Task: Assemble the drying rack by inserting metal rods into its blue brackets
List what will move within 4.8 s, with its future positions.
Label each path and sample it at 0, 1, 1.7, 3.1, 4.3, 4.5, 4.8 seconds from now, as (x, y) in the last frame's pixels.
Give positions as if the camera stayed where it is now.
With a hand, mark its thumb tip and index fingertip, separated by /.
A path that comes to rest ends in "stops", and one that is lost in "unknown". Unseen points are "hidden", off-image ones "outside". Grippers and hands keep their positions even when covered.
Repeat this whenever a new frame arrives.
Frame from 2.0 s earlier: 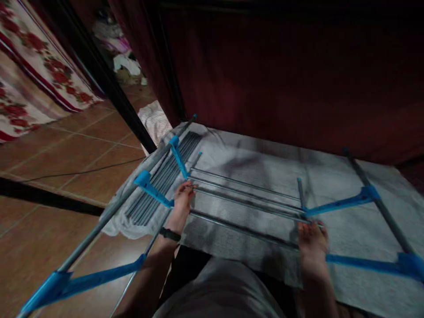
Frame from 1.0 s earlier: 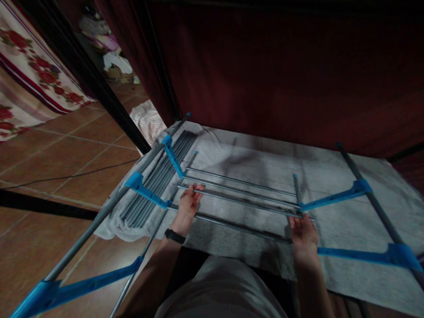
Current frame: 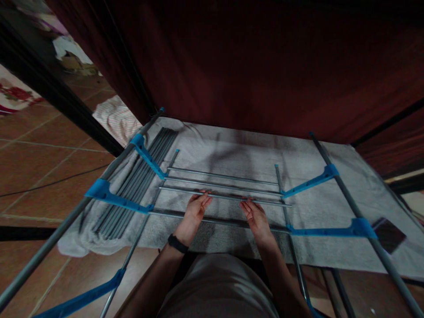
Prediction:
silver metal rod: (225, 196) (228, 197) (231, 199) (228, 200) (219, 197) (217, 196) (223, 198)
left hand: (208, 194)/(204, 194) (216, 196)/(211, 195) (224, 205)/(232, 201) (223, 204)/(232, 200) (206, 199)/(215, 197) (204, 197)/(210, 196) (202, 196)/(207, 196)
right hand: (249, 201)/(251, 203) (246, 204)/(249, 202) (248, 204)/(252, 202) (250, 204)/(251, 203) (255, 201)/(257, 201) (268, 200)/(268, 202) (279, 202)/(282, 204)

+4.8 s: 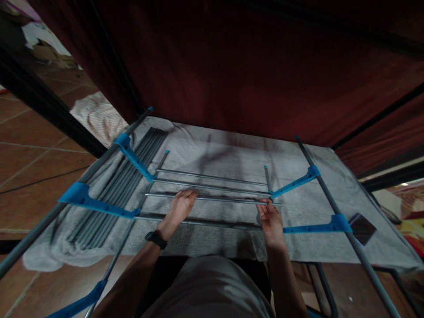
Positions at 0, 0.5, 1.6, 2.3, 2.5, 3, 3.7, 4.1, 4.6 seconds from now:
silver metal rod: (214, 200) (220, 200) (217, 199) (215, 199) (214, 199) (208, 198) (221, 193) (244, 140) (204, 145)
left hand: (192, 199)/(198, 198) (177, 198)/(183, 196) (167, 198)/(173, 195) (201, 202)/(208, 198) (201, 201)/(208, 198) (213, 203)/(218, 200) (235, 197)/(238, 191) (235, 158)/(234, 153) (211, 149)/(211, 151)
right hand: (268, 202)/(270, 204) (272, 204)/(278, 210) (276, 202)/(277, 209) (276, 202)/(277, 207) (280, 204)/(280, 205) (277, 202)/(278, 206) (287, 196)/(277, 196) (272, 197)/(271, 195) (252, 200)/(252, 197)

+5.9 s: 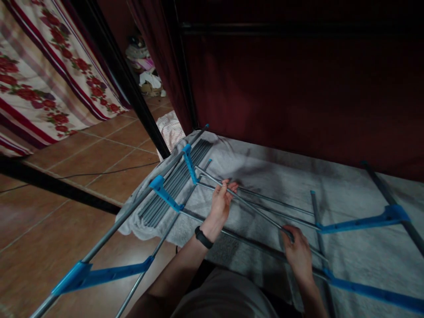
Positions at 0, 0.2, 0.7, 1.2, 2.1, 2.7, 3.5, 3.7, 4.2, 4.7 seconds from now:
silver metal rod: (252, 207) (254, 209) (256, 213) (256, 213) (260, 212) (261, 214) (257, 212) (255, 210) (255, 206) (251, 202)
left hand: (227, 182)/(228, 182) (223, 183)/(224, 184) (220, 186)/(220, 188) (222, 186)/(221, 188) (223, 186)/(223, 188) (237, 196)/(234, 199) (245, 206)/(241, 198) (245, 205)/(241, 198) (245, 200)/(245, 199) (245, 195)/(246, 196)

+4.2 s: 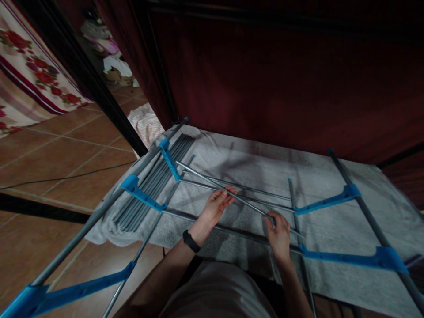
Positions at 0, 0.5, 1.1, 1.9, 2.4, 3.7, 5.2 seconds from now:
silver metal rod: (238, 198) (235, 194) (236, 180) (243, 198) (234, 205) (247, 212) (239, 208)
left hand: (229, 193)/(228, 192) (228, 188)/(229, 189) (243, 184)/(245, 181) (243, 201)/(251, 197) (238, 210)/(243, 208) (231, 212)/(236, 210) (224, 211)/(228, 207)
right hand: (267, 219)/(267, 217) (263, 218)/(263, 216) (253, 210)/(256, 205) (270, 206)/(269, 204) (257, 211)/(257, 211) (259, 219)/(254, 213) (262, 217)/(260, 218)

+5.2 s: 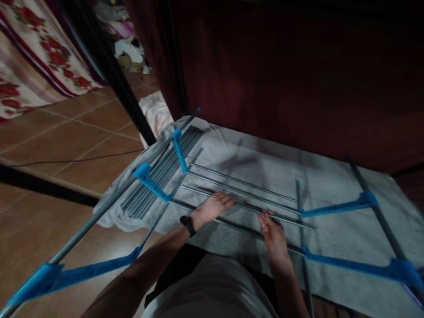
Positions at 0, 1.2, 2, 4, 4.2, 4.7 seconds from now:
silver metal rod: (244, 205) (236, 201) (237, 197) (236, 204) (235, 202) (237, 195)
left hand: (229, 206)/(234, 203) (222, 199)/(223, 198) (224, 198)/(225, 196) (228, 203)/(231, 203) (225, 203)/(230, 202) (228, 196)/(228, 195)
right hand: (268, 216)/(266, 217) (299, 218)/(294, 219) (301, 207)/(299, 207) unknown

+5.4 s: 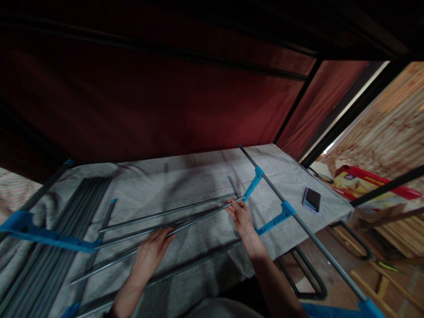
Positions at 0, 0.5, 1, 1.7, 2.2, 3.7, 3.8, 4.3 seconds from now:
silver metal rod: (180, 228) (181, 227) (181, 227) (180, 227) (180, 226) (177, 226) (176, 227) (191, 231)
left hand: (172, 236)/(173, 232) (174, 234)/(175, 230) (174, 233)/(175, 230) (173, 232)/(174, 229) (177, 230)/(177, 228) (176, 230)/(176, 228) (176, 231)/(176, 228) (176, 242)/(184, 235)
right hand: (232, 201)/(237, 206) (233, 198)/(236, 202) (233, 196)/(235, 199) (233, 197)/(235, 198) (233, 197)/(235, 197) (233, 202)/(237, 203) (233, 204)/(237, 204) (238, 212)/(243, 213)

